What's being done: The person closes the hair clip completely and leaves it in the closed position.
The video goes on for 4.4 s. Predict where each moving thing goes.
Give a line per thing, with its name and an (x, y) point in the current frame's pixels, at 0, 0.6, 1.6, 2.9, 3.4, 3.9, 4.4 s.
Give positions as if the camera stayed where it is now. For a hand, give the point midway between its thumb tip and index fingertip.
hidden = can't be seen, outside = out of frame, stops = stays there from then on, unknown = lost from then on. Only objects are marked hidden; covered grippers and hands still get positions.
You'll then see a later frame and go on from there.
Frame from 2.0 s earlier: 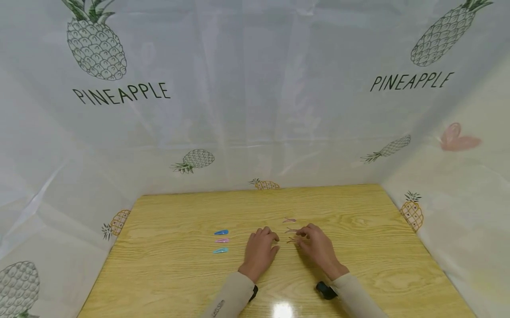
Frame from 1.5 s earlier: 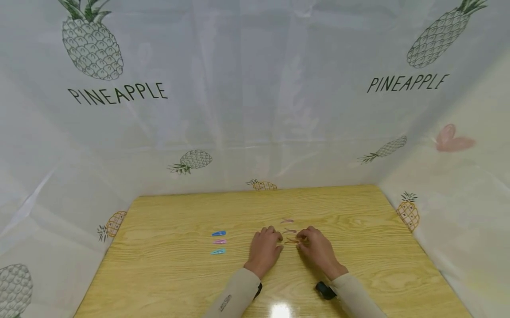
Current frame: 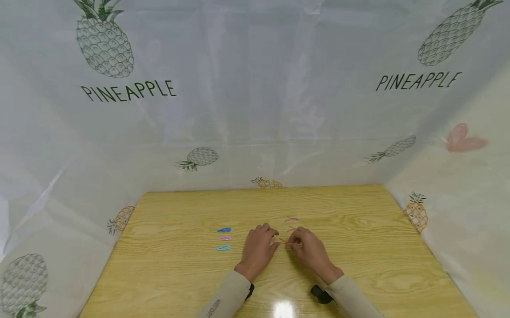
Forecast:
orange snap hair clip: (284, 241) (270, 248) (263, 254) (263, 256) (260, 251) (251, 242) (244, 232)
left hand: (281, 245) (267, 253) (259, 259) (258, 263) (255, 256) (246, 249) (239, 237)
right hand: (291, 250) (277, 254) (267, 260) (266, 262) (262, 257) (254, 248) (246, 237)

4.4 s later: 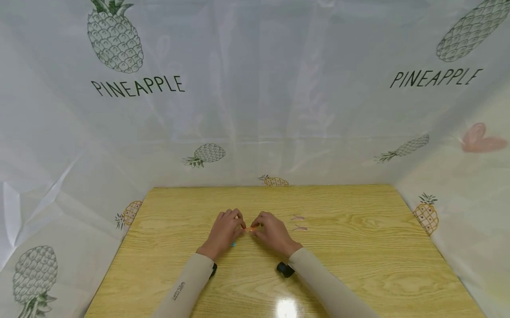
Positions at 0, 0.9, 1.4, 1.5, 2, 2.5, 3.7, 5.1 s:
pink snap hair clip: (300, 228) (300, 228) (300, 228) (300, 228) (300, 228) (300, 228) (300, 228) (290, 231)
left hand: (246, 235) (246, 230) (247, 229) (247, 230) (256, 231) (277, 236) (296, 237) (288, 236)
right hand: (252, 234) (252, 230) (250, 230) (250, 230) (260, 229) (280, 228) (312, 233) (295, 238)

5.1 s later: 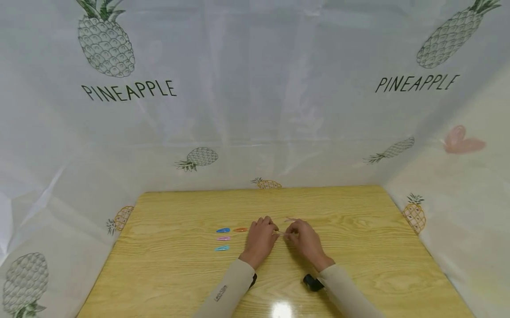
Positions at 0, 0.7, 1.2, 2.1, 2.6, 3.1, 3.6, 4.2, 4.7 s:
pink snap hair clip: (282, 233) (272, 239) (267, 246) (265, 251) (264, 254) (262, 252) (260, 250) (252, 246) (242, 241)
left hand: (281, 238) (267, 244) (262, 250) (260, 257) (260, 259) (258, 260) (257, 255) (246, 252) (237, 248)
right hand: (287, 240) (276, 245) (270, 251) (269, 258) (267, 260) (267, 258) (266, 255) (255, 252) (246, 246)

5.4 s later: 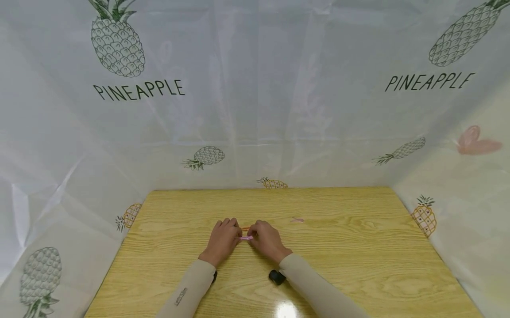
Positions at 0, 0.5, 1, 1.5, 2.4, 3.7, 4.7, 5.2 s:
pink snap hair clip: (299, 219) (299, 219) (299, 219) (299, 219) hidden (299, 219) (297, 222) (286, 226)
left hand: (242, 243) (242, 242) (242, 242) (250, 240) (278, 237) (292, 228) (293, 228) (284, 231)
right hand: (249, 242) (249, 241) (249, 241) (256, 237) (286, 228) (305, 222) (300, 228) (291, 233)

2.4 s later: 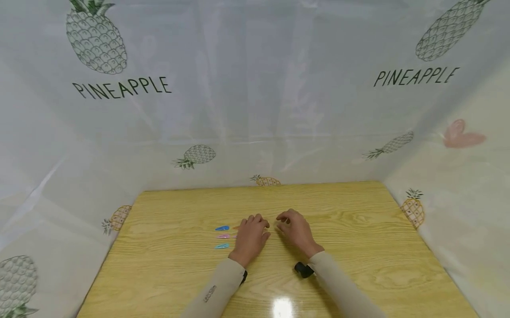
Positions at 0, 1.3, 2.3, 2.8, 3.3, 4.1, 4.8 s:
pink snap hair clip: hidden (292, 216) (289, 220) (279, 224) (270, 231) (261, 239) (258, 244)
left hand: (271, 235) (285, 225) (286, 226) (276, 229) (268, 235) (258, 244) (254, 249)
right hand: (278, 226) (297, 219) (293, 225) (284, 230) (277, 237) (267, 244) (263, 249)

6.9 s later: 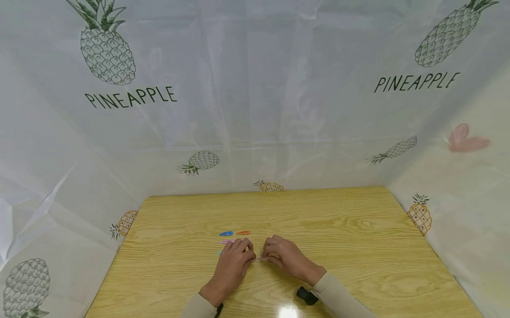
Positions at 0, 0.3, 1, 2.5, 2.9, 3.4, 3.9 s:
pink snap hair clip: (260, 259) (260, 260) (260, 262) (255, 259) (251, 257) (245, 254) (243, 251)
left hand: (256, 265) (256, 266) (255, 270) (250, 267) (246, 264) (241, 260) (239, 257)
right hand: (264, 265) (264, 265) (264, 270) (258, 264) (253, 262) (247, 257) (246, 256)

